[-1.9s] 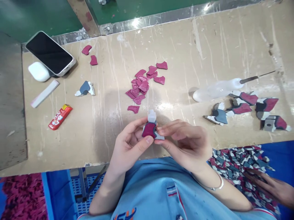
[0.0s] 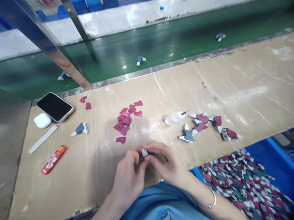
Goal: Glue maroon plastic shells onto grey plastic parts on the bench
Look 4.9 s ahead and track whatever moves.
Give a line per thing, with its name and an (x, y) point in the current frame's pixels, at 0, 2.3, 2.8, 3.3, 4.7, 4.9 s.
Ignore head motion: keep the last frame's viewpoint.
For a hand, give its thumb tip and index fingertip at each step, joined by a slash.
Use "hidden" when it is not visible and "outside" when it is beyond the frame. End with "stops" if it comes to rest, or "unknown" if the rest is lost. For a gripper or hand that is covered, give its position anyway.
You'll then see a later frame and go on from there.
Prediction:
grey plastic part with maroon shell: (144, 153) hidden (227, 129) stops
grey plastic part with maroon shell: hidden outside outside outside (179, 177) (177, 177)
grey plastic part with white tips: hidden hidden hidden (167, 132) (163, 145) (163, 145)
right hand: (144, 156)/(138, 150) (204, 113)/(212, 107) outside outside (197, 192)/(203, 186) (192, 188)/(198, 187)

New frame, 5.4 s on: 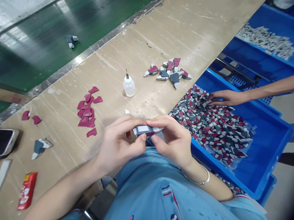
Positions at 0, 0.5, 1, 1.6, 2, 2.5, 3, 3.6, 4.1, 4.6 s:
grey plastic part with maroon shell: (147, 130) (154, 123) (153, 123) (147, 115) (144, 113) (152, 108) (161, 100) (158, 100) stops
grey plastic part with white tips: (127, 112) (127, 112) (127, 112) (127, 112) (127, 112) (127, 112) (127, 112) (129, 111) (114, 122) (100, 124)
clear glue bottle with needle tip: (129, 86) (129, 86) (129, 86) (129, 86) (129, 86) (129, 86) (129, 86) (129, 86) (131, 84) (134, 93)
left hand: (141, 131)/(149, 128) (154, 130)/(153, 122) (147, 127)/(148, 117) (139, 116)/(141, 112) (136, 114)/(137, 109) (138, 125)/(130, 108) (132, 125)/(126, 109) (132, 123)/(127, 107) (122, 129)/(112, 117) (122, 130)/(111, 118)
right hand: (147, 133)/(145, 128) (153, 126)/(152, 119) (145, 128)/(145, 118) (138, 118)/(137, 112) (138, 115)/(133, 105) (144, 105)/(154, 101) (154, 96)/(167, 95) (156, 100)/(160, 96) (132, 70)/(121, 90) unknown

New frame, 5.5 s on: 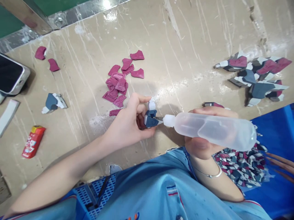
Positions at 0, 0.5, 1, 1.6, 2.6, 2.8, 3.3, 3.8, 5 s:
grey plastic part with white tips: (151, 117) (151, 118) (151, 117) (151, 118) (106, 138) (108, 140) (119, 136) (133, 136) (131, 151)
clear glue bottle with needle tip: (212, 130) hidden hidden (214, 129) (221, 67) stops
maroon plastic shell: (114, 112) (114, 112) (114, 112) (114, 112) (114, 112) (117, 114) (122, 123) (133, 139) (137, 153)
left hand: (156, 128)/(151, 105) (155, 127)/(150, 106) (157, 127)/(150, 106) (156, 127)/(150, 106) (112, 138)/(94, 126) (113, 140)/(95, 127) (125, 139)/(108, 124) (139, 141)/(124, 121) (131, 164)/(127, 146)

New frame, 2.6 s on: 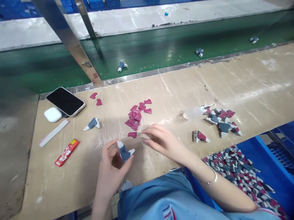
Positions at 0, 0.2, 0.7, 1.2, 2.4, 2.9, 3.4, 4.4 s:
grey plastic part with white tips: (124, 152) (126, 154) (135, 151) (146, 151) (148, 157) (147, 159) (147, 156) (154, 152)
maroon plastic shell: (132, 134) (131, 136) (138, 141) (148, 150) (152, 158) (148, 163) (145, 158) (153, 158)
left hand: (129, 153)/(118, 142) (129, 155)/(118, 143) (139, 155)/(128, 141) (150, 156)/(140, 140) (150, 160)/(145, 155) (155, 162)/(138, 155) (156, 158)/(142, 148) (153, 157)/(150, 153)
right hand: (144, 140)/(140, 135) (133, 138)/(129, 136) (146, 148)/(138, 145) (155, 157)/(146, 153) (158, 158)/(155, 158) (156, 162)/(152, 158) (155, 161)/(158, 158) (155, 155)/(153, 150)

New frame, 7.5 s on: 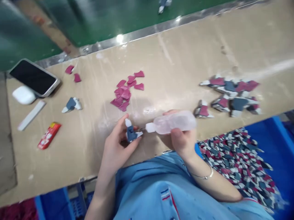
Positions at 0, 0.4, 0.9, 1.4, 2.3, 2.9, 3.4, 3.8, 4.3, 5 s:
clear glue bottle with needle tip: (174, 123) (169, 130) (174, 137) (179, 144) (176, 150) (179, 124) (181, 104) (183, 91) stops
maroon plastic shell: (139, 87) (139, 87) (139, 87) (139, 87) (139, 87) (139, 87) (139, 87) (139, 87) (143, 101) (127, 133)
left hand: (140, 137)/(128, 116) (141, 138)/(132, 115) (139, 140)/(133, 115) (138, 140)/(133, 115) (138, 141)/(134, 116) (139, 139)/(134, 116) (139, 139)/(134, 117) (139, 138)/(133, 118) (138, 138)/(133, 119) (136, 138)/(131, 115)
right hand: (170, 126)/(161, 117) (154, 141)/(157, 123) unknown

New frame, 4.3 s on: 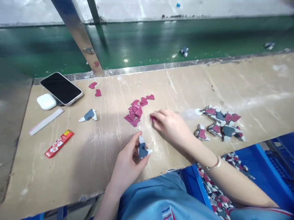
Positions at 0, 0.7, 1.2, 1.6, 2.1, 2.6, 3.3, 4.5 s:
grey plastic part with white tips: (143, 149) (141, 144) (142, 146) (142, 146) (143, 147) (145, 149) (148, 148) (155, 148)
maroon plastic shell: (153, 119) (144, 147) (143, 147) (144, 147) (143, 149) (143, 151) (147, 152) (156, 153)
left hand: (147, 153)/(142, 134) (146, 153)/(141, 130) (145, 154)/(142, 132) (145, 155)/(142, 132) (148, 152)/(140, 132) (152, 154)/(146, 136) (150, 153)/(148, 141) (155, 154)/(150, 155)
right hand: (153, 118)/(150, 118) (154, 154)/(146, 151) (152, 155)/(143, 154) (150, 156)/(142, 154) (152, 153)/(148, 150) (151, 156)/(161, 153) (149, 154)/(146, 140) (156, 153)/(151, 149)

